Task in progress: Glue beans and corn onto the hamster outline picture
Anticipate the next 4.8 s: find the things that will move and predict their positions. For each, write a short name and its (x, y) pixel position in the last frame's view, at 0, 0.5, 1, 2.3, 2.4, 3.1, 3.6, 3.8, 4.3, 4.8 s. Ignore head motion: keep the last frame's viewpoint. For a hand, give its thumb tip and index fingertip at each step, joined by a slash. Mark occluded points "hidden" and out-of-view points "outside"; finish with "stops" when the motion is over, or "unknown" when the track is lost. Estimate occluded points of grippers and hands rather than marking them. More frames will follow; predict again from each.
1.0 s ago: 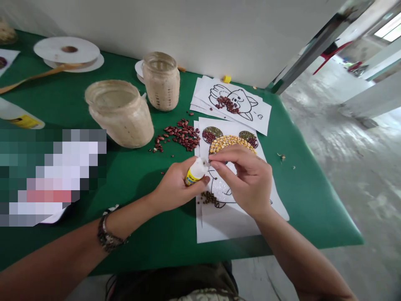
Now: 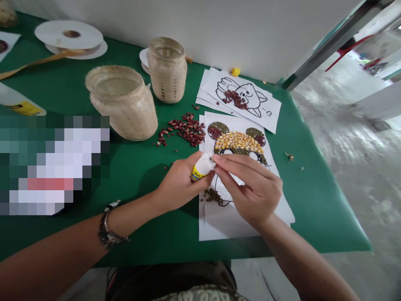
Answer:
white glue stick with yellow label: (202, 167) (200, 164) (200, 163) (197, 157) (196, 157) (197, 156) (197, 157) (197, 157) (196, 158) (194, 155)
left hand: (212, 171)/(207, 172) (210, 169)/(204, 171) (209, 166)/(202, 170) (204, 161)/(200, 166) (204, 161)/(200, 166) (203, 162)/(200, 166) (205, 162)/(200, 166) (204, 162)/(200, 167) (204, 162)/(200, 168) (206, 161)/(199, 164)
right hand: (219, 169)/(208, 162) (216, 170)/(205, 158) (218, 168)/(207, 158) (219, 193)/(226, 161) (218, 193)/(225, 161) (216, 197)/(226, 166) (215, 199)/(225, 167) (217, 196)/(224, 166) (244, 173)/(246, 174) (259, 176)/(258, 197)

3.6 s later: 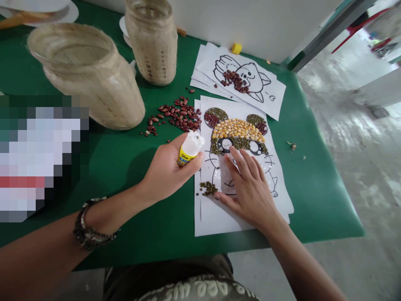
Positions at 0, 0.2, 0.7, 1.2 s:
right hand: (212, 193)/(223, 159) (214, 191)/(222, 158) (245, 164)/(247, 166) (262, 169)/(259, 191)

